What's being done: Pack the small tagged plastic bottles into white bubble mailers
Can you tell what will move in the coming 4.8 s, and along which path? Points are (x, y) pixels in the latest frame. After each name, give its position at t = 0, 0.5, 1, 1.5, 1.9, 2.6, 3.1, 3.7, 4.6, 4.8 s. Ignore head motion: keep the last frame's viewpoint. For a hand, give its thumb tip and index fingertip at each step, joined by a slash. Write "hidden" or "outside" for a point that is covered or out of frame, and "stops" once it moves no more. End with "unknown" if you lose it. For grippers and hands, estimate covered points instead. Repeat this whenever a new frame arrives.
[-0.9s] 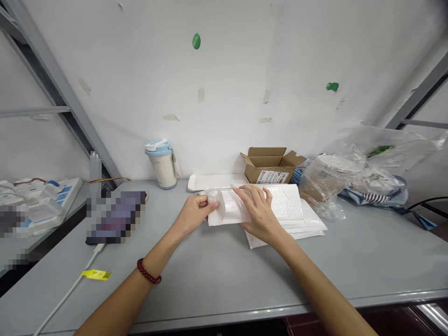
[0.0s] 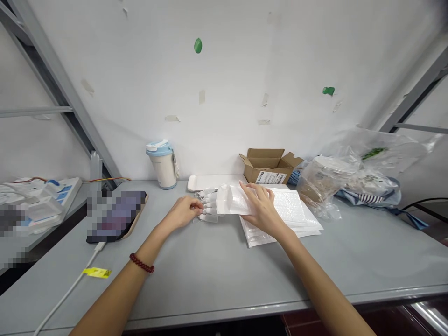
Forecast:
small tagged plastic bottle: (210, 205) (219, 200) (213, 207) (213, 207) (215, 208) (224, 205) hidden hidden hidden hidden
left hand: (203, 210)/(204, 212) (207, 197)/(207, 198) (211, 195)/(214, 191) (205, 206)/(203, 204) (206, 206)/(205, 209) (222, 205)/(225, 207) (201, 200)/(200, 198) (203, 199)/(203, 201) (199, 195)/(202, 193) (199, 196)/(202, 196)
right hand: (241, 211)/(240, 182) (243, 211)/(241, 182) (243, 208)/(242, 181) (247, 204)/(248, 177) (246, 205)/(246, 178) (242, 211)/(235, 187) (247, 205)/(246, 183) stops

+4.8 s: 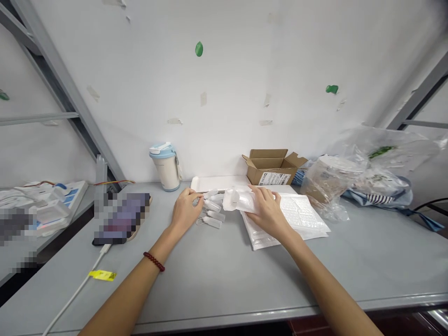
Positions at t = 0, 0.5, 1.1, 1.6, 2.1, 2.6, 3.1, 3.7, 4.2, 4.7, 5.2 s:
white bubble mailer: (266, 205) (265, 206) (266, 206) (266, 206) (260, 206) (253, 206) (249, 209) (249, 208) (259, 202) (280, 183) (278, 191)
small tagged plastic bottle: (213, 206) (213, 206) (213, 206) (213, 207) (227, 205) hidden hidden hidden hidden hidden hidden
left hand: (202, 197)/(205, 198) (207, 199)/(205, 201) (205, 198)/(205, 202) (204, 205)/(203, 204) (228, 208)/(225, 206) (225, 205)/(224, 201) (223, 207)/(224, 207) (223, 204)/(224, 202) (227, 211)/(233, 204) (239, 189)/(234, 200) (237, 188)/(239, 189)
right hand: (248, 207)/(247, 186) (249, 208)/(247, 188) (248, 208)/(247, 187) (249, 208)/(247, 188) (247, 211)/(241, 192) (246, 212)/(239, 194) (244, 214)/(230, 200) (246, 212)/(227, 204) (251, 204)/(240, 208) (265, 187)/(265, 177) (261, 193)/(257, 193)

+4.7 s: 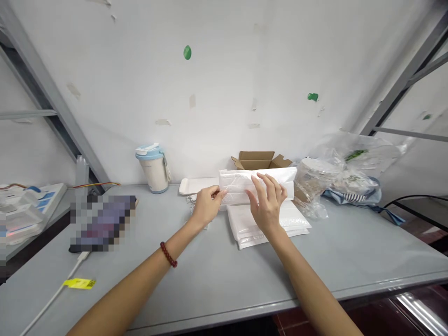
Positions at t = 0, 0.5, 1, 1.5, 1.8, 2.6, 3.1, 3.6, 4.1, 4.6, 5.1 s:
white bubble mailer: (258, 185) (263, 192) (263, 192) (255, 190) stops
white bubble mailer: (204, 185) (204, 185) (204, 185) (206, 185) (195, 174) (230, 197) (232, 202) (242, 214) (240, 210) (253, 206) (254, 209)
left hand: (227, 191)/(222, 202) (226, 190)/(228, 191) (194, 193)/(197, 191) (189, 184)/(193, 184) (175, 176)/(177, 174) (209, 207)/(213, 208) (202, 200)/(205, 202) (215, 216)/(214, 217) (205, 205)/(203, 213) (192, 223)/(194, 220) (190, 222)/(188, 226)
right hand: (251, 189)/(251, 179) (248, 195)/(245, 195) (247, 195)/(244, 193) (245, 193)/(243, 193) (244, 194)/(243, 195) (233, 207)/(228, 192) (232, 212)/(218, 200) (222, 231)/(218, 196) (231, 216)/(223, 196) (236, 204)/(235, 189) (235, 207)/(233, 191)

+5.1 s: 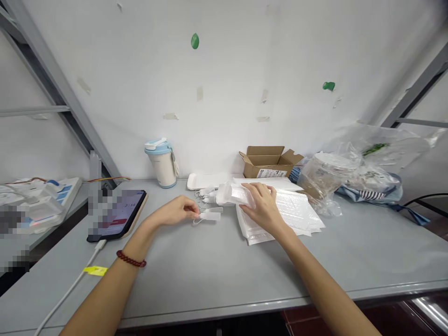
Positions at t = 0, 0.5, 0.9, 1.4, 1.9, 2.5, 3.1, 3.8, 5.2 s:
white bubble mailer: (265, 203) (260, 209) (260, 208) (264, 208) (266, 207) (237, 202) (260, 176) (244, 190) (265, 209)
small tagged plastic bottle: (211, 216) (216, 205) hidden hidden hidden hidden hidden hidden hidden
left hand: (199, 215)/(197, 219) (216, 205)/(213, 207) (210, 193)/(210, 193) (203, 205)/(202, 211) (205, 192)/(204, 195) (209, 194)/(208, 195) (196, 193)/(198, 195) (204, 186)/(209, 195) (226, 221)/(238, 208)
right hand: (244, 202)/(242, 186) (237, 214)/(231, 194) (239, 209)/(235, 191) (240, 206)/(239, 186) (240, 208)/(237, 188) (238, 215)/(233, 190) (262, 186)/(269, 172) (249, 198)/(249, 183) (231, 213)/(241, 219)

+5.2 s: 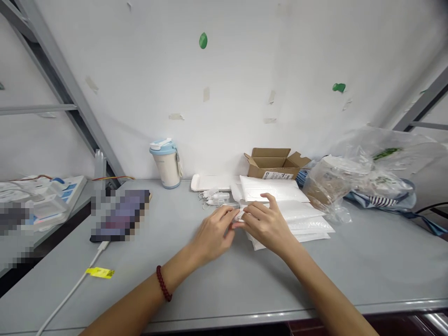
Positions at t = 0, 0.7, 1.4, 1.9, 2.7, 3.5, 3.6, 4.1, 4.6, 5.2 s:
white bubble mailer: (274, 215) (302, 210) (296, 212) stops
white bubble mailer: (216, 182) (216, 182) (216, 182) (216, 182) (220, 181) (213, 168) (228, 178) (244, 202) (262, 209) (274, 203)
left hand: (231, 225)/(244, 212) (254, 214)/(252, 214) (254, 224)/(249, 211) (238, 210)/(236, 209) (201, 185)/(203, 188) (186, 179)/(190, 174) (201, 188)/(206, 184) (214, 194)/(213, 192) (230, 203)/(228, 210) (205, 197)/(207, 191)
right hand: (238, 217)/(247, 223) (259, 194)/(257, 192) (254, 198)/(252, 197) (248, 205)/(249, 193) (251, 203)/(251, 197) (249, 200)/(259, 174) (251, 201)/(252, 177) (253, 214)/(236, 193) (244, 224)/(235, 193) (257, 204)/(252, 189)

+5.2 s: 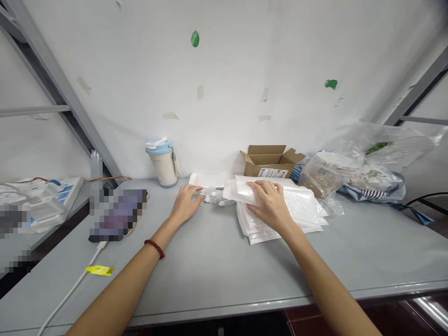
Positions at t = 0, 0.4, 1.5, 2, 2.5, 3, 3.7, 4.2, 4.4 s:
white bubble mailer: (269, 199) (268, 200) (269, 200) (265, 200) (272, 197) (269, 199) (254, 203) (255, 197) (260, 199)
small tagged plastic bottle: (214, 193) (214, 193) (216, 193) (226, 193) hidden hidden hidden hidden hidden
small tagged plastic bottle: (213, 199) (213, 199) (213, 199) (213, 199) (213, 199) (207, 189) (222, 201) hidden hidden
left hand: (202, 195)/(204, 190) (208, 195)/(210, 194) (206, 188)/(209, 191) (220, 194)/(225, 192) (203, 203)/(204, 203) (198, 188)/(197, 190) (227, 206)/(227, 207) (211, 189)/(211, 190) (215, 192)/(217, 192)
right hand: (253, 201)/(247, 186) (252, 202)/(247, 186) (252, 202)/(247, 187) (249, 203)/(243, 188) (254, 198)/(250, 184) (254, 200)/(248, 186) (240, 210)/(230, 195) (246, 203)/(233, 195) (239, 205)/(233, 195)

